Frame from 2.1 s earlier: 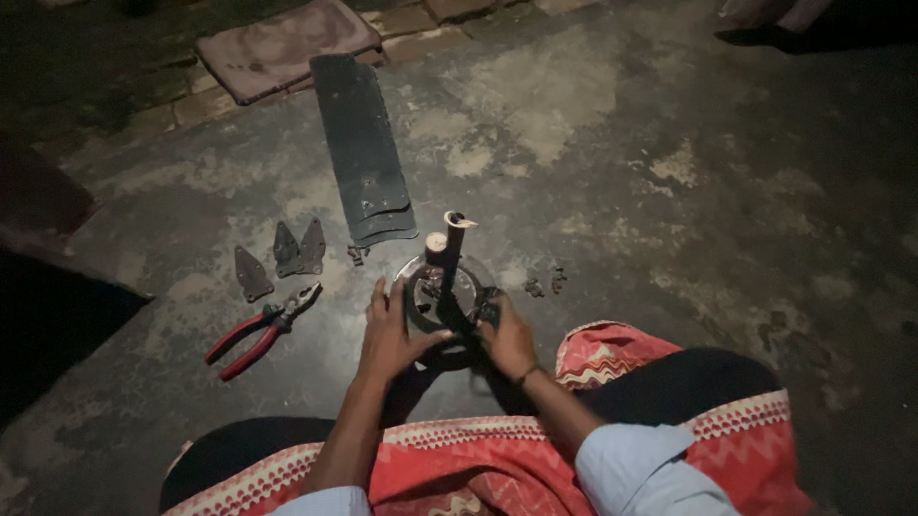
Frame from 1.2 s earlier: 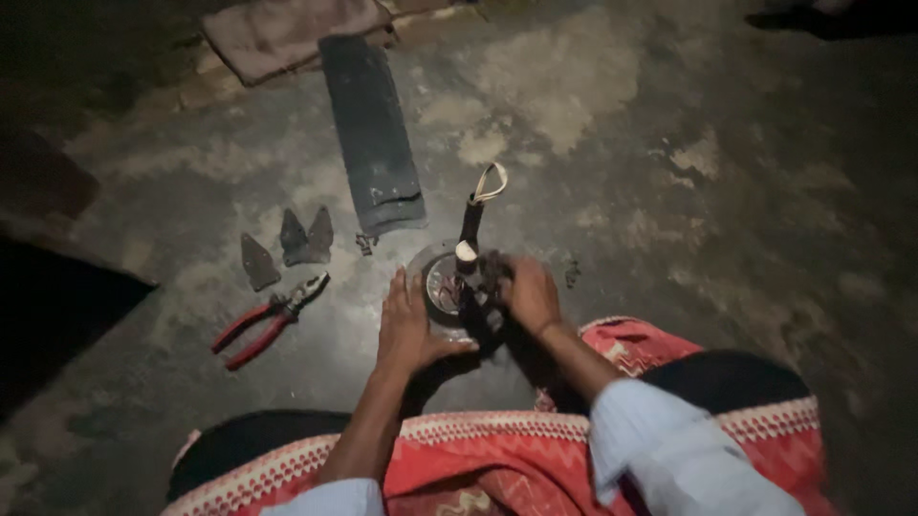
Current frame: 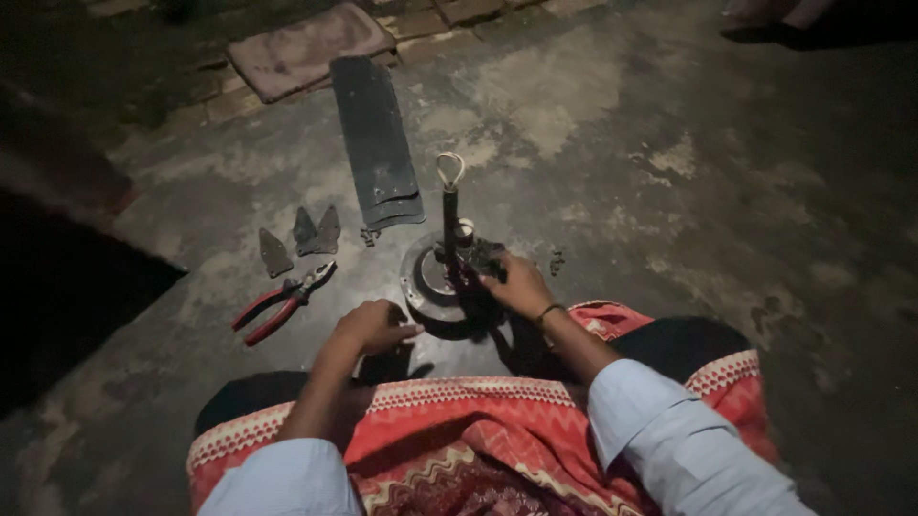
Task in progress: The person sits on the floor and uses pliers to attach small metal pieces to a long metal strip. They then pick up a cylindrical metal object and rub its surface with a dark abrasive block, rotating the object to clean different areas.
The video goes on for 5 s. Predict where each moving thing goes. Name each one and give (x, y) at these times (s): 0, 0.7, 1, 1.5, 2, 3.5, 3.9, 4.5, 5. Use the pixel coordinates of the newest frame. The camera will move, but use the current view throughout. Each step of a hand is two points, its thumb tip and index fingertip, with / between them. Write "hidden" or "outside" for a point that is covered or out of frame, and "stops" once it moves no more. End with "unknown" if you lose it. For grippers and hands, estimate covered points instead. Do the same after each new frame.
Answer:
black fan motor with rod: (448, 280) (427, 287) stops
dark cleaning rag: (485, 261) (460, 271) stops
left hand: (420, 331)/(400, 324) (488, 368)/(480, 347) (623, 417)/(627, 356) (593, 324)/(581, 333) (535, 311)/(527, 298) (274, 371)/(266, 379) (218, 391)/(215, 401) (150, 403)/(163, 402) (187, 384)/(178, 379)
right hand: (483, 280)/(491, 265) (559, 391)/(558, 374) (635, 411)/(632, 375) (629, 324)/(632, 319) (633, 279)/(649, 282) (216, 506)/(236, 504) (221, 429)/(240, 404) (167, 394)/(181, 394) (274, 366)/(279, 358)

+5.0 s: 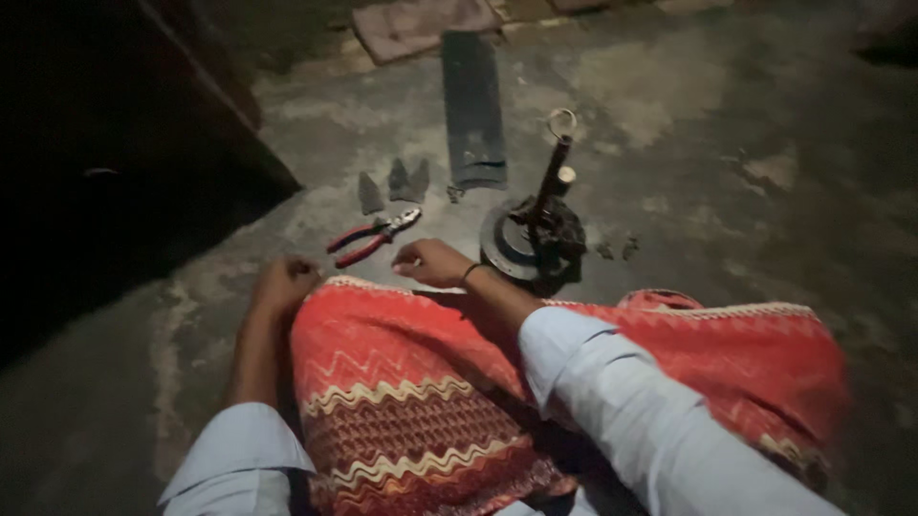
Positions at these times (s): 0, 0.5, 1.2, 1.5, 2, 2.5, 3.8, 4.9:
black fan motor with rod: (528, 238) (528, 238) (546, 208) stops
dark cleaning rag: (561, 229) (561, 229) (579, 209) (577, 214) (570, 207) (578, 210) (604, 207) (594, 210)
left hand: (327, 275)/(319, 271) (486, 306)/(487, 300) (539, 250)/(521, 190) (541, 253)/(526, 186) (535, 264)/(528, 187) (538, 265)/(529, 188) (548, 241)/(515, 180) (537, 221)/(503, 179)
right hand: (400, 272)/(402, 269) (556, 317)/(570, 315) (588, 223)/(577, 205) (573, 250)/(573, 229) (568, 237)/(564, 202) (585, 215)/(581, 203) (605, 204)/(620, 197) (603, 213)/(611, 211)

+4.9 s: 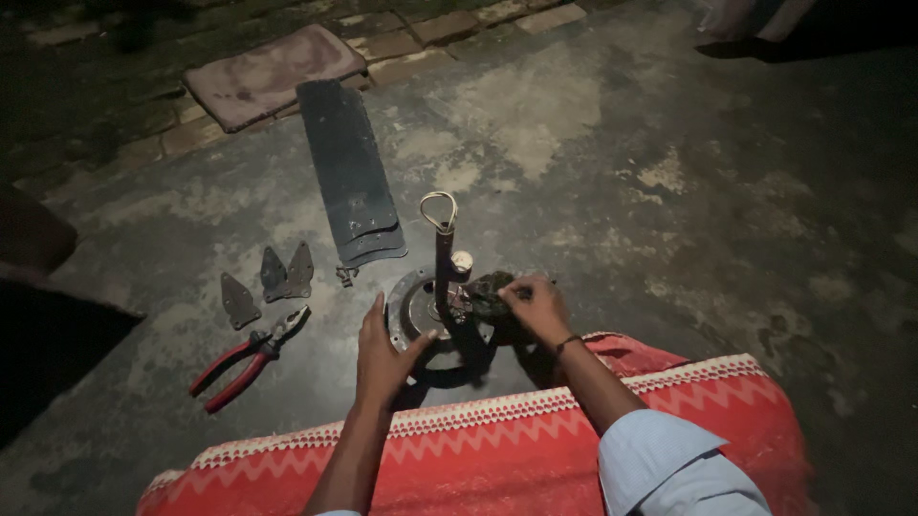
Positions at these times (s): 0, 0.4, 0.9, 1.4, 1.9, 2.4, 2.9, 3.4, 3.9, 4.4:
left hand: (432, 336)/(378, 294) (419, 327)/(387, 302) (381, 322)/(367, 311) (390, 326)/(381, 325) (392, 325)/(366, 323) (390, 326)/(367, 326) (381, 312)/(396, 337) (375, 327)/(388, 337) (400, 327)/(377, 314) (439, 341)/(395, 305)
right hand: (504, 294)/(511, 288) (489, 321)/(496, 292) (489, 324)/(494, 296) (491, 317)/(487, 294) (484, 316)/(489, 295) (484, 319)/(487, 297) (483, 318)/(486, 297) (482, 319)/(485, 299) (497, 283)/(501, 284) (489, 295)/(484, 305)

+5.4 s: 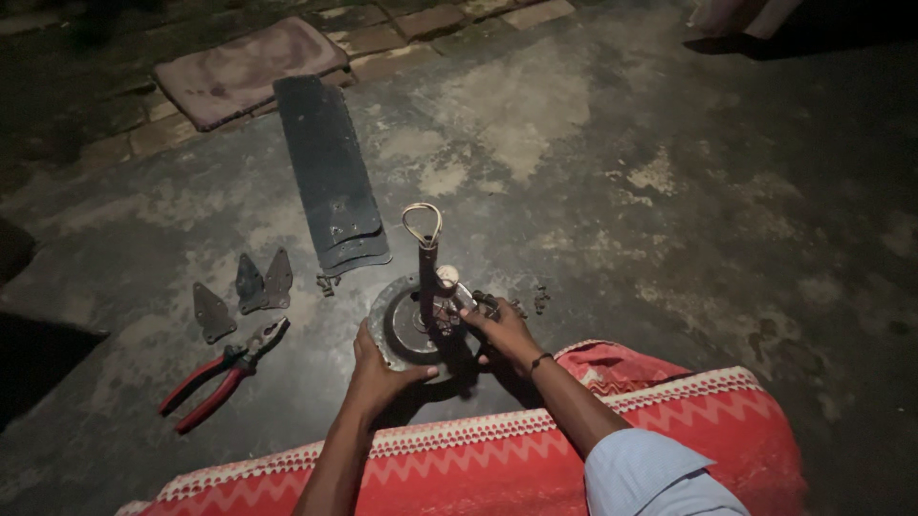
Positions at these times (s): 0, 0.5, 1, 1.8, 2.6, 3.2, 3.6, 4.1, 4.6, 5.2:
dark cleaning rag: (488, 308) (483, 305) (477, 307) (472, 301) (469, 301) (484, 307) (475, 332) (463, 335) (457, 281) (445, 281)
left hand: (434, 373)/(373, 313) (435, 378)/(370, 315) (433, 387)/(358, 318) (438, 396)/(369, 314) (433, 381)/(356, 313) (408, 344)/(355, 324) (409, 356)/(364, 319) (425, 380)/(347, 323) (426, 358)/(363, 305) (434, 360)/(375, 302)
right hand: (463, 315)/(475, 307) (460, 318)/(473, 306) (482, 303)/(485, 293) (474, 317)/(476, 302) (466, 320)/(470, 309) (487, 311)/(491, 301) (463, 345)/(479, 335) (457, 354)/(465, 331) (455, 281)/(458, 268) (439, 276)/(438, 266)

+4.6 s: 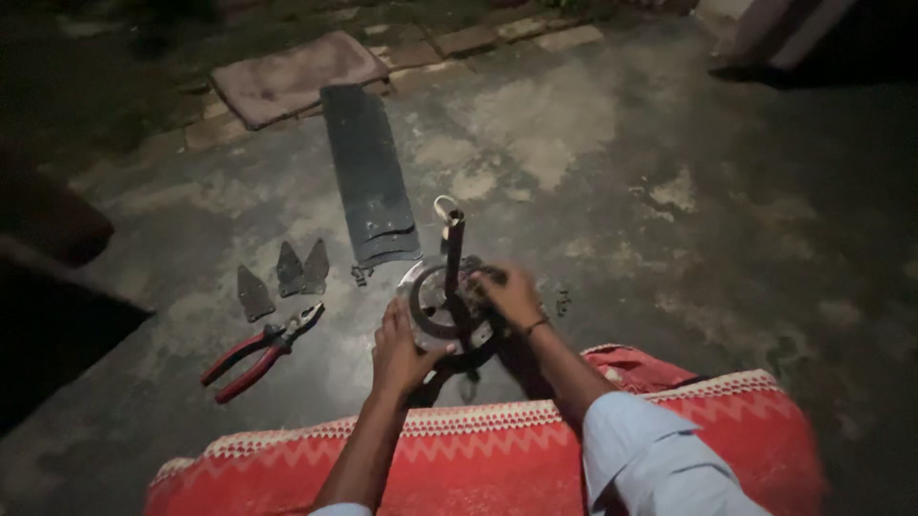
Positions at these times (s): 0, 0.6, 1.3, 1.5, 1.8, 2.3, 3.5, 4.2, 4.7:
dark cleaning rag: (485, 281) (473, 280) (466, 320) (451, 317) (435, 316) (491, 282) (501, 315) (490, 303) (488, 288)
left hand: (453, 350)/(397, 295) (461, 351)/(410, 293) (449, 371)/(404, 300) (443, 365)/(399, 295) (435, 364)/(396, 295) (452, 355)/(393, 294) (426, 329)/(374, 265) (449, 335)/(407, 286) (455, 342)/(405, 284)
right hand: (483, 280)/(486, 269) (469, 275)/(468, 265) (454, 348)/(457, 323) (448, 347)/(438, 321) (434, 342)/(425, 315) (485, 288)/(491, 278) (500, 316)/(499, 305) (493, 314)/(498, 300) (494, 290)/(490, 279)

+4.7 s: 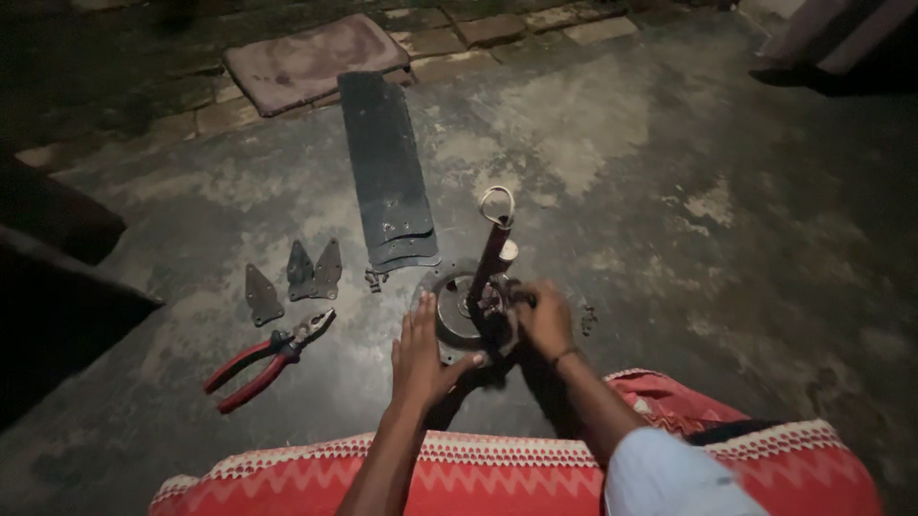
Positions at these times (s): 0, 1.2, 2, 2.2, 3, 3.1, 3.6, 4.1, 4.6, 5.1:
dark cleaning rag: (515, 300) (532, 311) (521, 292) (516, 332) (492, 311) (497, 295) (521, 331) (512, 270) (521, 315) (531, 313)
left hand: (480, 359)/(428, 295) (479, 363)/(438, 323) (481, 368)/(422, 296) (458, 343)/(418, 317) (473, 356)/(428, 300) (473, 359)/(428, 302) (472, 360)/(432, 301) (478, 357)/(437, 299) (471, 362)/(432, 302) (479, 373)/(424, 310)
right hand: (521, 303)/(517, 290) (534, 319)/(535, 305) (524, 309)/(525, 296) (519, 347)/(520, 332) (501, 317)/(494, 293) (504, 291)/(498, 275) (528, 342)/(531, 322) (507, 272)/(508, 259) (525, 336)/(523, 315) (533, 324)/(535, 306)

